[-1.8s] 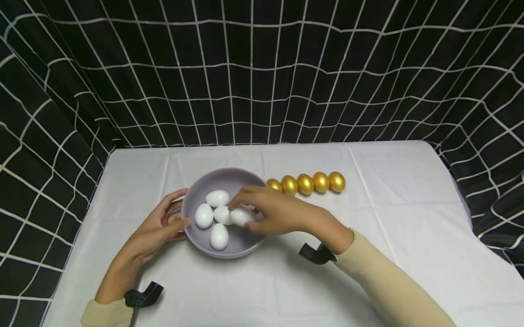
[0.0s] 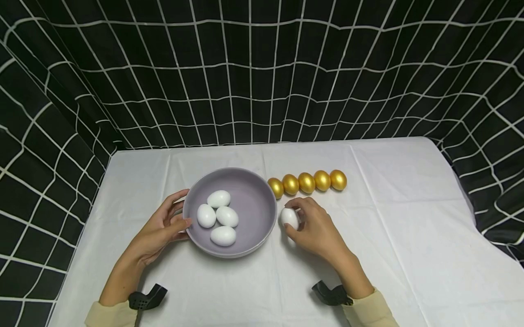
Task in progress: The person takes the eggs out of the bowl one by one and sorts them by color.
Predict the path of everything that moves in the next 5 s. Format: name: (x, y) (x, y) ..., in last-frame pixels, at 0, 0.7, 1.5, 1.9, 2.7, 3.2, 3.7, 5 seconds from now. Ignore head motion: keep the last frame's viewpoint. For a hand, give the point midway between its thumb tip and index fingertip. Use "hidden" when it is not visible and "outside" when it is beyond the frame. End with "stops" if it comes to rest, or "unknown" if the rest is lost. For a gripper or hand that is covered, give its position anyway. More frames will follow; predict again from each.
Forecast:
white egg: (227, 216) (227, 216) (227, 216) (227, 216) (223, 215) (224, 216) (227, 214) (291, 200)
right hand: (296, 212) (294, 210) (272, 192) (245, 202) (236, 214) (239, 215) (238, 211) (300, 195)

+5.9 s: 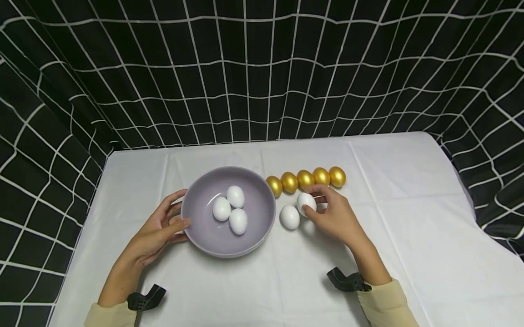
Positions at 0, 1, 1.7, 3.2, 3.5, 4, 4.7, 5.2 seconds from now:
white egg: (306, 204) (306, 213) (300, 215) stops
white egg: (238, 221) (238, 221) (238, 221) (233, 224) (232, 227) (232, 223) (256, 208) (292, 196)
right hand: (312, 197) (312, 199) (284, 194) (251, 222) (248, 225) (245, 221) (266, 207) (300, 193)

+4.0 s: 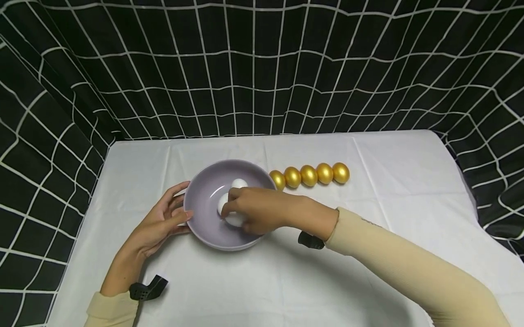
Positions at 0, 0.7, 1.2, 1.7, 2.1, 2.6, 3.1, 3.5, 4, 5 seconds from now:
white egg: (235, 217) (260, 203) (297, 192) (321, 192) (326, 198) (327, 203) stops
right hand: (249, 216) (270, 202) (304, 189) (325, 187) (330, 191) (330, 197) (327, 199) (330, 190) (325, 185) (249, 196)

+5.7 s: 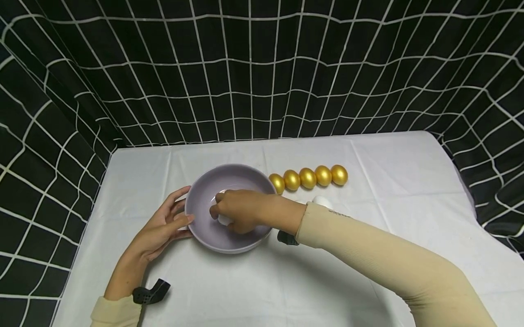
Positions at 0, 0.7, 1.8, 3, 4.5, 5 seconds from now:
white egg: (225, 218) (225, 221) (275, 191) (338, 203) hidden hidden
right hand: (238, 218) (238, 220) (283, 189) (341, 196) (311, 183) (280, 187)

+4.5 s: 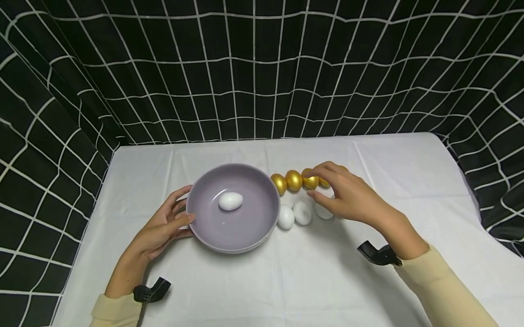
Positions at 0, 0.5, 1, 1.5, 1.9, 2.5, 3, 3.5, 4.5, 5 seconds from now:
white egg: (230, 201) (230, 201) (230, 201) (229, 195) (224, 201) (226, 206) (229, 204) (260, 187) (346, 188) (356, 193)
right hand: (314, 184) (282, 187) (248, 189) (239, 194) (235, 198) (243, 204) (246, 203) (274, 187) (349, 183) (357, 187)

